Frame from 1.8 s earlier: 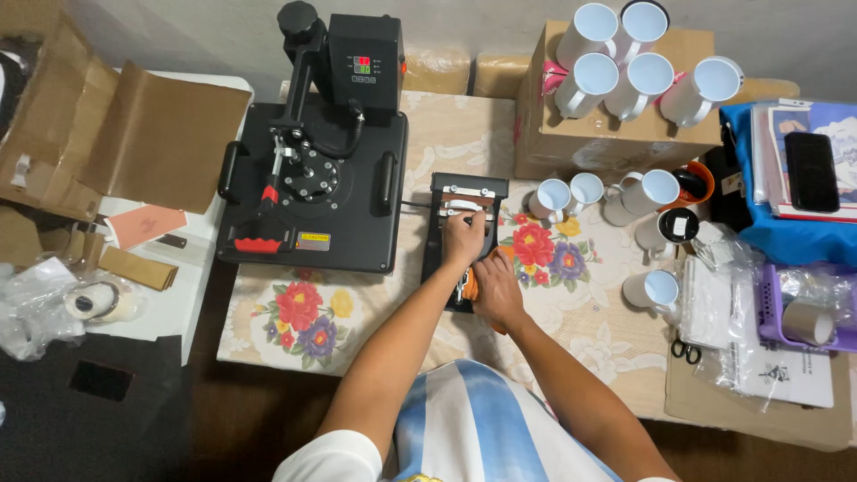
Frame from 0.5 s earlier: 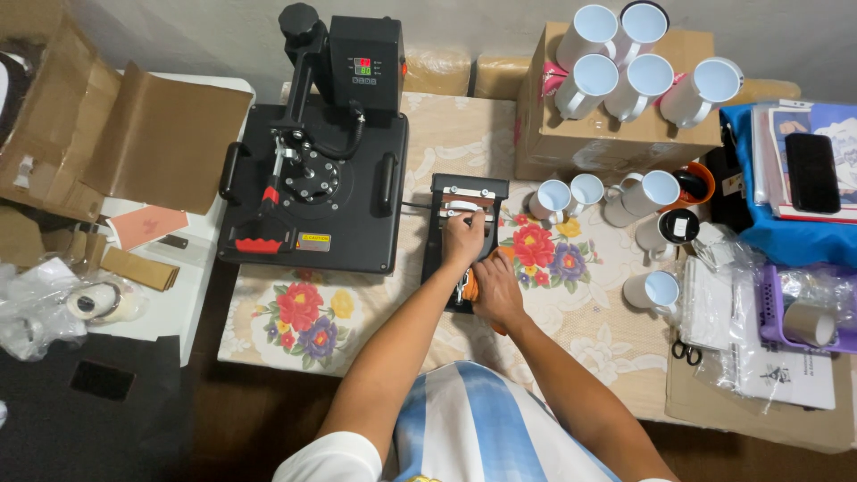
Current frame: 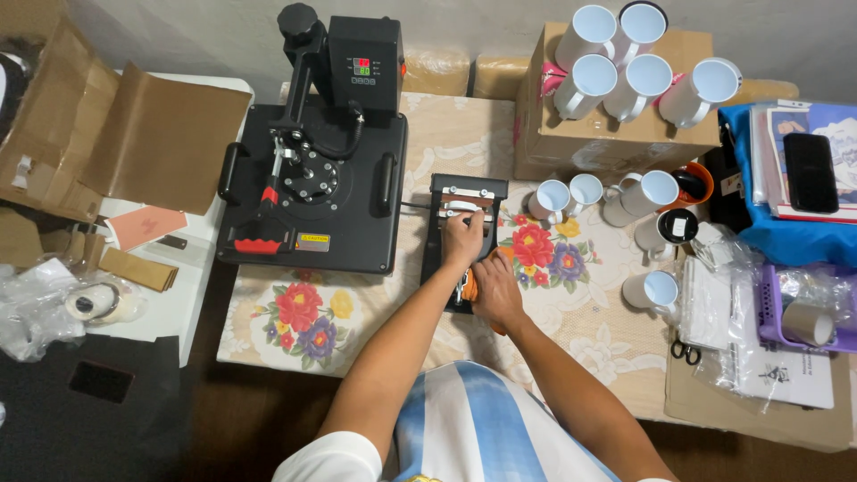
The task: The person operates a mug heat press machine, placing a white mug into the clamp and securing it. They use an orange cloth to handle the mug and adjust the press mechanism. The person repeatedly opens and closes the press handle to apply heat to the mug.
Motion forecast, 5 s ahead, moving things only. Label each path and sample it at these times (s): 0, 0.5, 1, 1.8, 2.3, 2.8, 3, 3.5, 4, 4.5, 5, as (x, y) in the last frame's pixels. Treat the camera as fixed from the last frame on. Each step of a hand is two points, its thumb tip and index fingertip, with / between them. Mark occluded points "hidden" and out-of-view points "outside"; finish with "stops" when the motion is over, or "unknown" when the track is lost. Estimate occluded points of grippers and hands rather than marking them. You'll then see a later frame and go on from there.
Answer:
white mug: (463, 206) (463, 206) (463, 206) (463, 206) (463, 206) (463, 206) (463, 206) (463, 206) (462, 210) (460, 214) (490, 218)
orange cloth: (485, 278) (484, 279) (485, 279) (484, 279) (500, 260) (488, 284) (496, 275) (519, 216) (482, 217) (481, 219) (511, 226)
black mug press lever handle: (467, 222) (463, 226) (464, 225) (465, 224) (465, 261) (463, 348) (457, 356) (458, 339) stops
left hand: (481, 213)/(484, 231) (482, 209)/(484, 231) (481, 213)/(485, 230) (479, 212)/(482, 224) (479, 243)/(474, 273) (482, 361)/(476, 371) (472, 382)/(467, 381) (462, 368)/(468, 354) (476, 370)/(471, 370) (468, 376)/(465, 376) (475, 381)/(468, 374)
right hand: (476, 301)/(472, 267) (475, 299)/(471, 263) (477, 298)/(473, 271) (479, 299)/(475, 276) (475, 296)/(474, 275) (479, 306)/(477, 268) (500, 285)/(497, 277) (527, 209)/(529, 198) (480, 224)/(468, 204) (469, 226)/(468, 210) (506, 226)/(499, 211)

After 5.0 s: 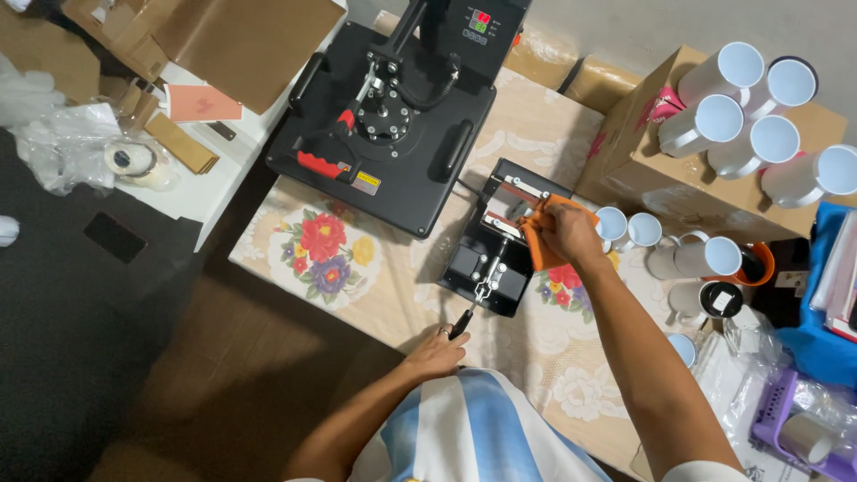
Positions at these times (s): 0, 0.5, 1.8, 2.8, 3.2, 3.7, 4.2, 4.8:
white mug: (532, 218) (581, 280) (198, 310) outside outside outside outside outside
orange cloth: (549, 234) (575, 314) (288, 319) (73, 262) (53, 255) (36, 293) (50, 300) (48, 290)
brown protective wrap sheet: hidden (572, 293) (189, 332) (60, 312) (34, 353) outside (30, 393) (33, 374)
left hand: (458, 366)/(453, 357) (462, 368)/(460, 359) (199, 342)/(207, 284) (33, 325)/(42, 312) (13, 383)/(24, 362) outside (21, 400)/(30, 392) (25, 382)/(28, 376)
right hand: (545, 232)/(544, 215) (592, 306)/(605, 297) (288, 307)/(287, 287) (47, 254)/(33, 239) (23, 246)/(17, 232) (23, 284)/(7, 276) (43, 295)/(33, 287) (51, 275)/(27, 272)

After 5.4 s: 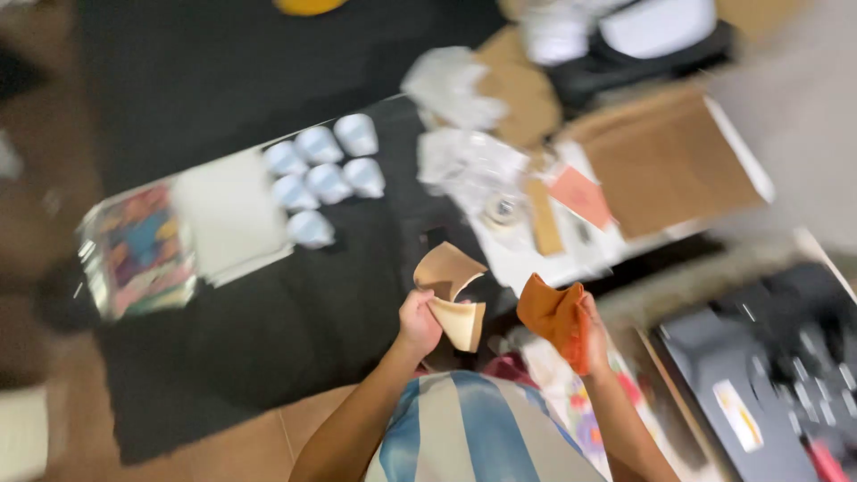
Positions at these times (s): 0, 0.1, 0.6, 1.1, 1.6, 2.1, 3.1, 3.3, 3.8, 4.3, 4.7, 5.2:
orange cloth: (554, 316) (583, 346) outside outside outside outside outside stops
brown protective wrap sheet: (451, 295) (487, 310) (604, 473) outside outside stops
left hand: (434, 290)/(442, 269) (463, 296)/(477, 286) (592, 445)/(609, 439) outside outside outside outside outside outside outside outside outside
right hand: (579, 297)/(573, 291) (611, 332)/(613, 330) outside outside outside outside outside outside outside outside outside outside

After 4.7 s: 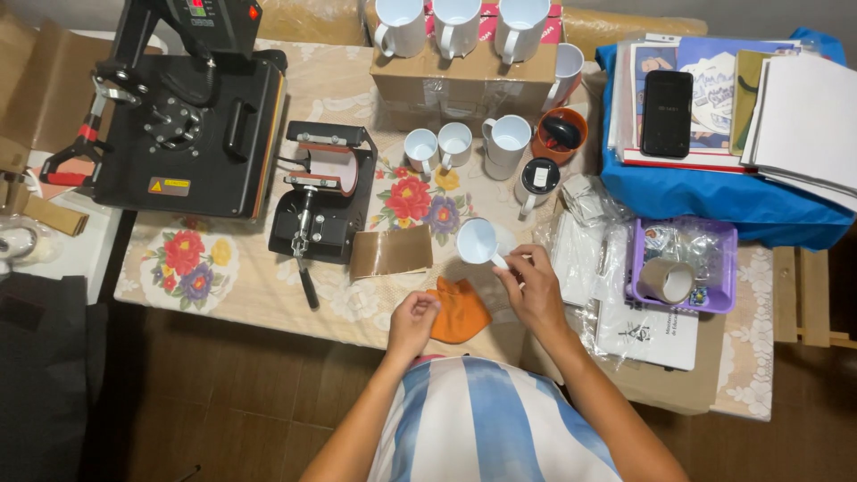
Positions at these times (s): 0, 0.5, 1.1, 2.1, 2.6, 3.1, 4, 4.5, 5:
white mug: (478, 242) (451, 261) (411, 248) (411, 249) (401, 244) (397, 238) (392, 228) stops
brown protective wrap sheet: (391, 252) (391, 252) (387, 254) (394, 250) (391, 249) (391, 247) (382, 234) (382, 228) (384, 225)
left hand: (438, 305)/(435, 299) (394, 280)/(390, 276) (381, 273)/(354, 277) (390, 280)/(383, 275) (390, 262)/(387, 253) (395, 256)/(391, 252) (397, 238)/(404, 221) (409, 226)/(406, 221) (407, 226)/(403, 216)
right hand: (499, 266)/(503, 263) (480, 281)/(476, 280) (432, 246)/(431, 255) (410, 258)/(424, 251) (405, 249)/(417, 240) (400, 254)/(413, 236) (399, 242)/(412, 233) (396, 240)/(409, 231) (402, 240)/(422, 232)

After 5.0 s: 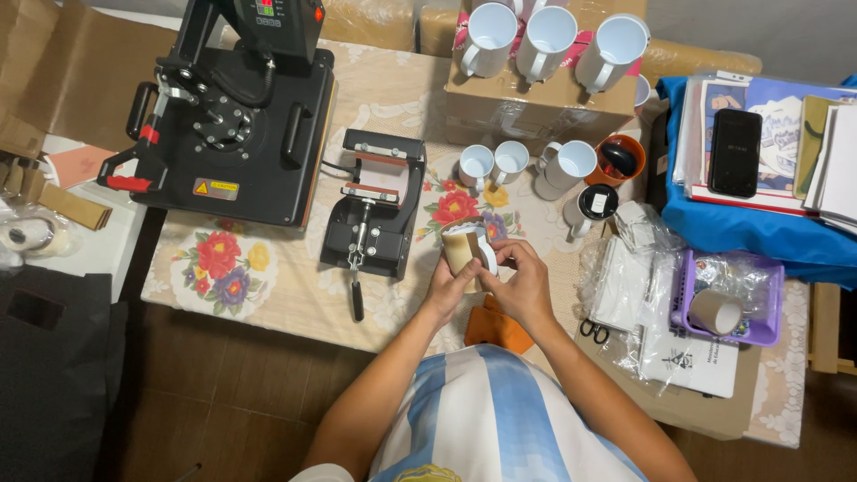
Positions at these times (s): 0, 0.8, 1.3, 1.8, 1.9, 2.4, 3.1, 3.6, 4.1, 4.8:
white mug: (471, 253) (474, 269) (470, 251) (436, 244) (433, 249) (456, 259) (444, 200) (435, 194) stops
brown protective wrap sheet: (459, 254) (468, 276) (466, 259) (431, 251) (428, 255) (451, 267) (440, 207) (431, 201) stops
left hand: (483, 256)/(470, 243) (477, 286)/(462, 259) (457, 299)/(442, 273) (323, 181)/(303, 157) (314, 126)/(280, 88) (326, 68)/(292, 28) (346, 282)/(336, 279) (386, 310)/(379, 305) stops
right hand: (476, 270)/(498, 264) (487, 287)/(510, 280) (477, 268)/(500, 262) (437, 258)/(462, 257) (438, 263)/(457, 269) (462, 277)/(477, 282) (452, 218)/(461, 208) (445, 207)/(450, 195) (438, 201)/(443, 188) (438, 204)/(443, 189)

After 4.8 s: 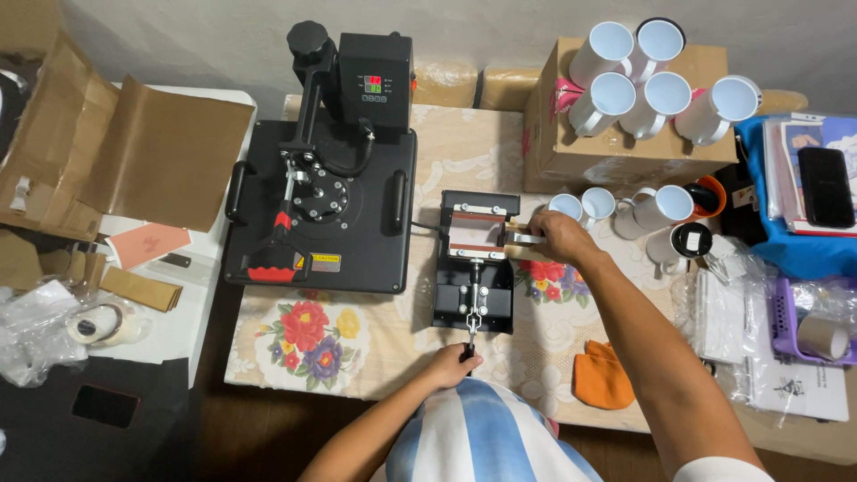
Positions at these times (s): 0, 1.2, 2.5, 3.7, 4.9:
white mug: (524, 240) (523, 239) (518, 238) (515, 239) (487, 234)
brown protective wrap sheet: (520, 248) (519, 247) (516, 248) (513, 247) (482, 241)
right hand: (533, 251)/(537, 237) (532, 249)/(536, 234) (527, 249)/(532, 235) (524, 250)/(529, 236) (497, 247)/(503, 232)

